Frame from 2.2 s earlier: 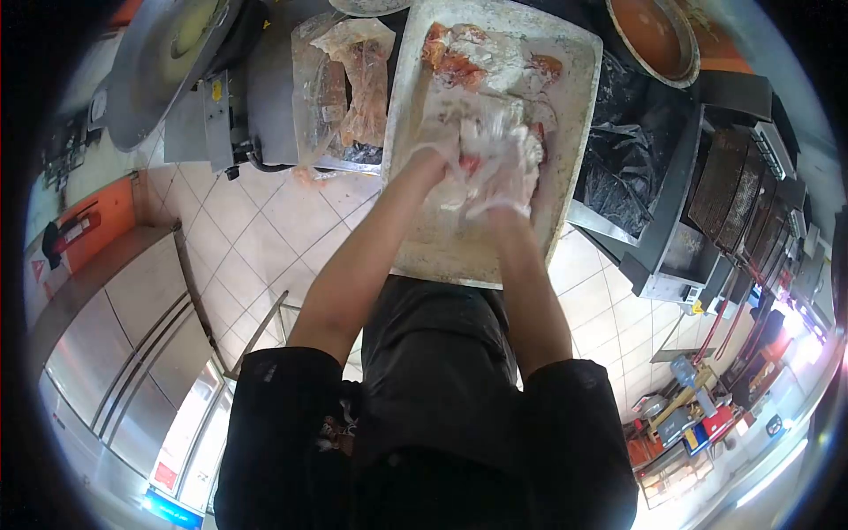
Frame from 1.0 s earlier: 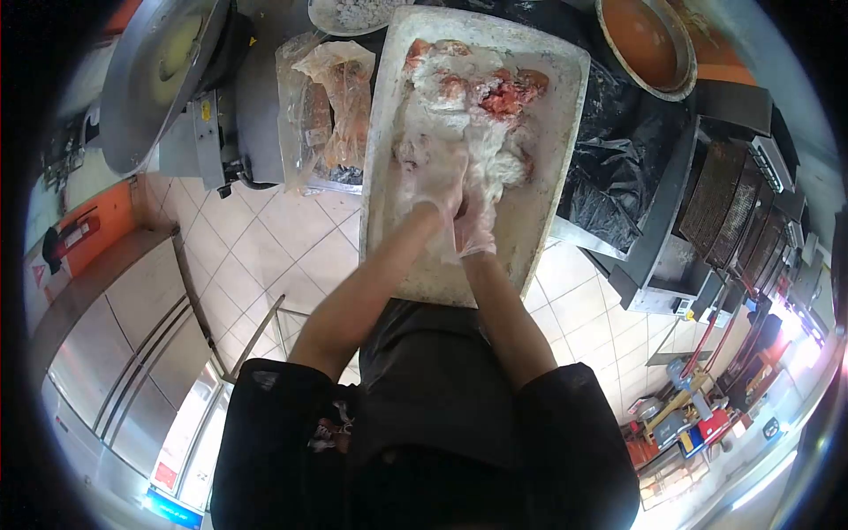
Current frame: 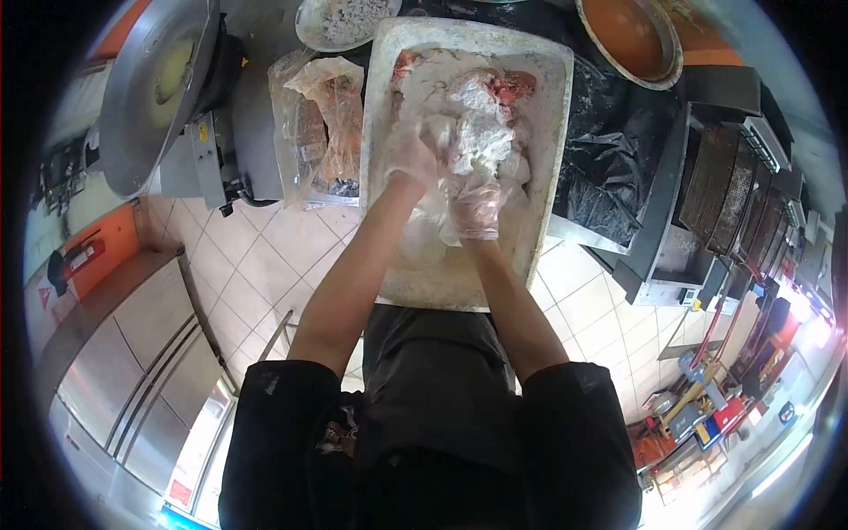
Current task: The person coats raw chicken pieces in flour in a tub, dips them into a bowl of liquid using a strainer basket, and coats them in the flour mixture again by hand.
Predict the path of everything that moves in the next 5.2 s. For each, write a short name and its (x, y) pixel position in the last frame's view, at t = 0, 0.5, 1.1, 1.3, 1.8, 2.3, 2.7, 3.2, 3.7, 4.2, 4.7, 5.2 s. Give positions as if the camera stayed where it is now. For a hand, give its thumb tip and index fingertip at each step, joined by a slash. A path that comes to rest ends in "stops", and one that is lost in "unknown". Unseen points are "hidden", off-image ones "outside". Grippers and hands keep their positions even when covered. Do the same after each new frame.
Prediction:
raw chicken pieces: (480, 126) (466, 92) (465, 119) (461, 91) (474, 127) (468, 109) (461, 119) (459, 98) (463, 116) (463, 126) (469, 106) (468, 105)
left hand: (435, 140)/(429, 130) (451, 93)/(440, 81) (455, 132)/(436, 110) (446, 86)/(444, 73) (453, 174)/(422, 165) (446, 137)/(434, 108) (430, 232)/(405, 204) (437, 114)/(412, 107) (448, 146)/(442, 132) (466, 116)/(450, 109) (443, 110)/(419, 84) (454, 110)/(445, 83)
right hand: (450, 176)/(469, 163) (463, 103)/(475, 71) (477, 149)/(484, 111) (468, 118)/(488, 79) (467, 200)/(497, 185) (501, 132)/(521, 129) (428, 206)/(479, 175) (462, 100)/(499, 68) (459, 160)/(467, 133) (467, 162)/(481, 157) (493, 100)/(522, 91) (486, 99)/(499, 75)

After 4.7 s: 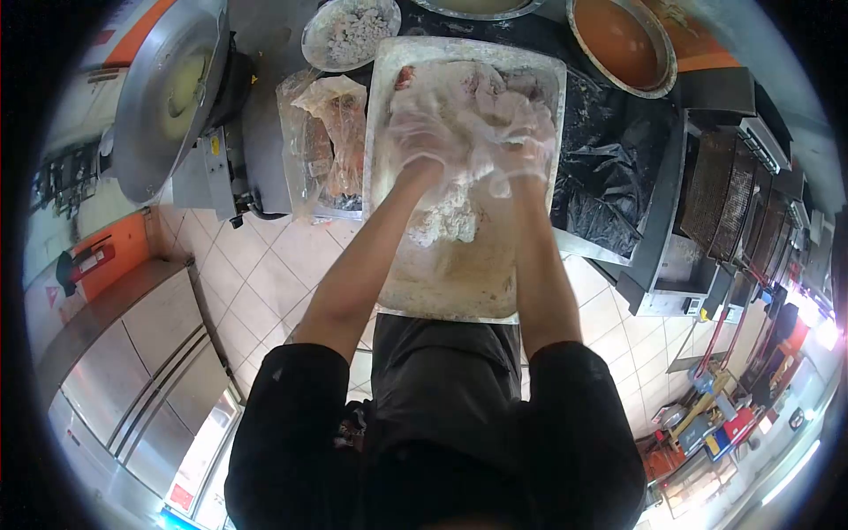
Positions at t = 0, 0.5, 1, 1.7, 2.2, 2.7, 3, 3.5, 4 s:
raw chicken pieces: (466, 122) (464, 121) (451, 125) (455, 149) (462, 172) (463, 169) (460, 162) (463, 157) (452, 141)
left hand: (443, 126)/(419, 102) (453, 126)/(444, 100) (458, 127)/(433, 92) (418, 227)/(415, 210) (442, 205)/(442, 186) (442, 186)/(430, 162) (447, 132)/(425, 99) (441, 133)/(413, 94) (449, 122)/(436, 117)
right hand: (488, 116)/(516, 105) (482, 115)/(494, 91) (449, 103)/(473, 78) (475, 126)/(488, 96) (446, 196)/(453, 158) (488, 180)/(480, 146) (480, 131)/(484, 111) (482, 138)/(485, 115) (480, 128)/(474, 95)

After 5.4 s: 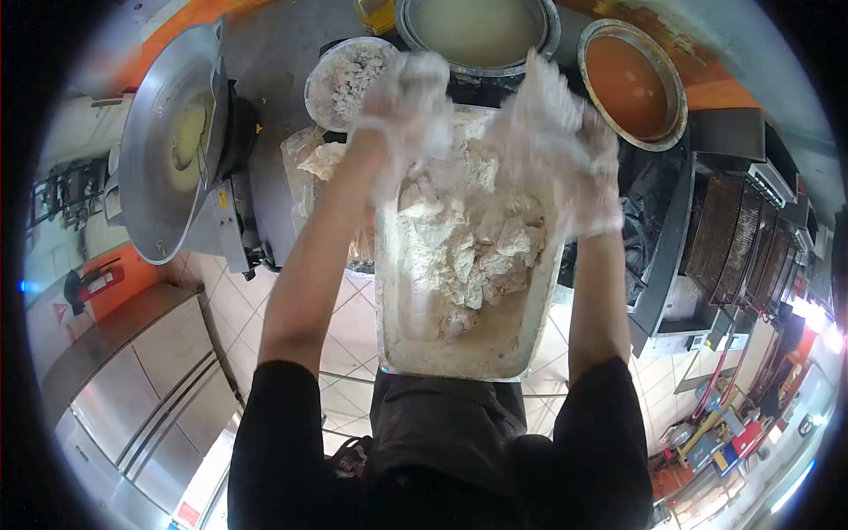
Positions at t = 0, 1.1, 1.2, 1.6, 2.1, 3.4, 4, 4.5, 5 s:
raw chicken pieces: (484, 152) (472, 242) (472, 242) (472, 242) (472, 242) (455, 231) (479, 213) (461, 202) (443, 193)
round metal mesh strainer basket: (477, 26) (480, 23) (479, 22) (486, 45) (484, 57) stops
large steel bowl of cloudy liquid: (477, 29) (479, 25) (479, 25) (486, 47) (484, 59) stops
left hand: (434, 88)/(419, 71) (430, 69)/(421, 64) (426, 65)/(425, 63) (435, 73)/(434, 86) (448, 179)/(433, 166) (434, 213)/(450, 210) (458, 206)/(442, 188) (444, 205)/(423, 193) (424, 180)/(401, 161)
right hand: (546, 118)/(544, 101) (525, 54)/(537, 67) (530, 58)/(541, 68) (532, 82)/(544, 89) (515, 237)/(517, 204) (467, 249)/(480, 221) (508, 217)/(512, 199) (458, 228)/(477, 185) (481, 212)/(486, 183)

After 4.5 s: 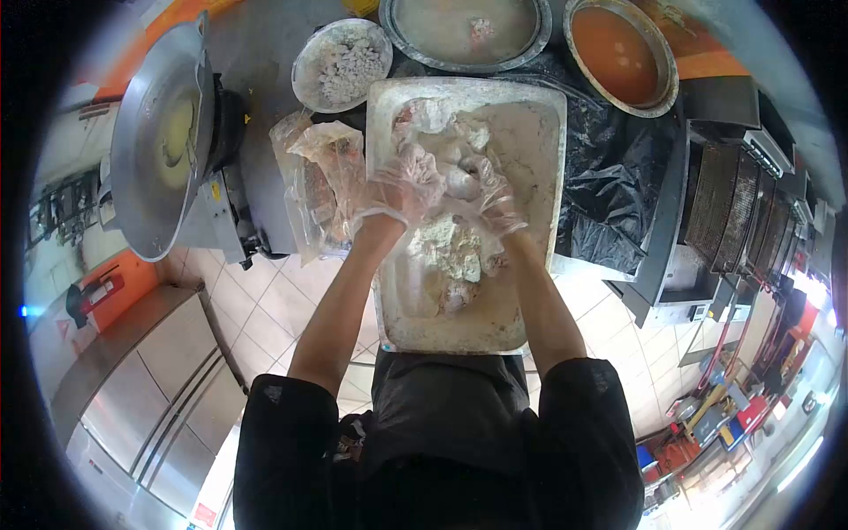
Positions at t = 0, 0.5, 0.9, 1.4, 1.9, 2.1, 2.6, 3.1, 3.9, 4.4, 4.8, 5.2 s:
raw chicken pieces: (453, 175) (435, 167) (458, 154) outside (460, 218) (459, 290) (477, 269) (464, 253) (460, 221) (469, 193) (456, 13) outside
left hand: (435, 177)/(413, 166) (413, 152)/(389, 135) (449, 166)/(427, 139) outside (432, 126)/(417, 106) (435, 264)/(429, 241) (462, 288)/(460, 258) (447, 256)/(441, 236) (452, 237)/(435, 225) (456, 197)/(434, 198) (439, 22)/(427, 14) (438, 28)/(429, 19)
right hand: (451, 200)/(468, 156) (474, 184)/(477, 154) (466, 167)/(482, 133) outside (522, 135)/(542, 96) (476, 289)/(483, 264) (485, 260)/(485, 231) (483, 266)/(491, 243) (483, 228)/(490, 205) (496, 203)/(506, 179) outside (493, 20)/(504, 6)

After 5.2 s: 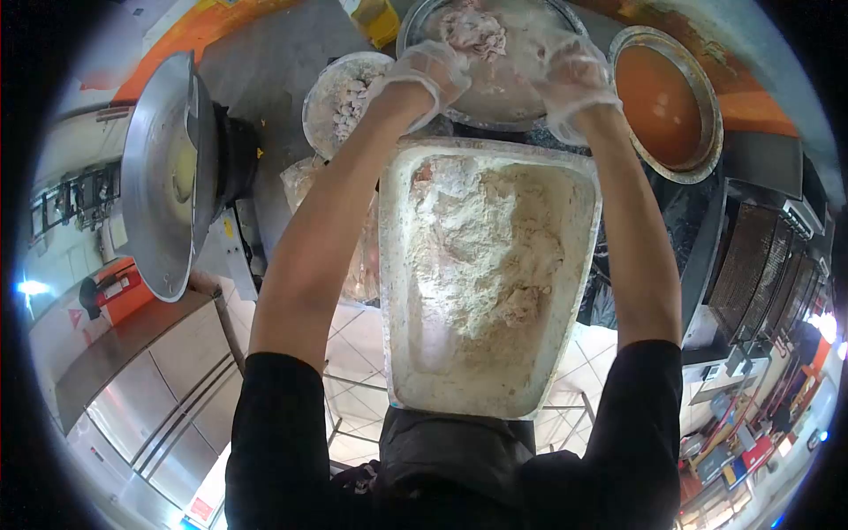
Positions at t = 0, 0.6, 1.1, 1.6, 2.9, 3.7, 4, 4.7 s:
raw chicken pieces: (473, 33) (473, 33) (473, 33) (474, 41) (492, 53) (475, 46) (474, 51) (493, 57)
left hand: (464, 70)/(455, 57) (471, 121)/(456, 100) (463, 92)/(445, 86) (455, 119)/(451, 98) (461, 87)/(427, 63) (432, 112)/(431, 97) (446, 83)/(437, 85) (430, 68)/(422, 80)
right hand: (529, 64)/(542, 46) (501, 129)/(518, 114) (505, 89)/(512, 86) (508, 103)/(523, 97) (494, 113)/(518, 91) (476, 63)/(480, 40) (485, 48)/(487, 32) (565, 89)/(576, 124)

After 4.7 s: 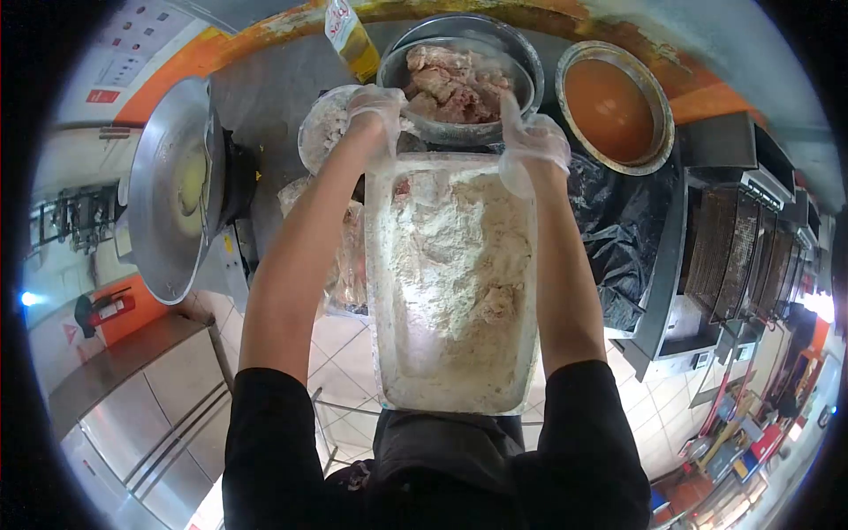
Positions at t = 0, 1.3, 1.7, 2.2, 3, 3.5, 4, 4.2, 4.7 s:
raw chicken pieces: (454, 83) (465, 67) (472, 65) (476, 74) (479, 76) (468, 95) (472, 331) (447, 365) (412, 379)
round metal mesh strainer basket: (457, 89) (461, 72) (463, 72) (468, 79) (473, 83) (465, 99) (479, 338) (459, 367) (424, 359)
left hand: (404, 96)/(398, 107) (395, 97)/(385, 107) (395, 95)/(389, 95) (394, 109)/(378, 111) (397, 97)/(397, 98) (385, 135)/(378, 128) (454, 382)/(445, 372) (467, 401)/(471, 402) (507, 400)/(509, 409)
right hand: (511, 103)/(527, 132) (535, 97)/(540, 107) (524, 94)/(530, 100) (531, 96)/(543, 90) (540, 98)/(546, 103) (530, 124)/(541, 133) (549, 343)/(565, 351) (487, 382)/(492, 390) (442, 433)/(417, 407)

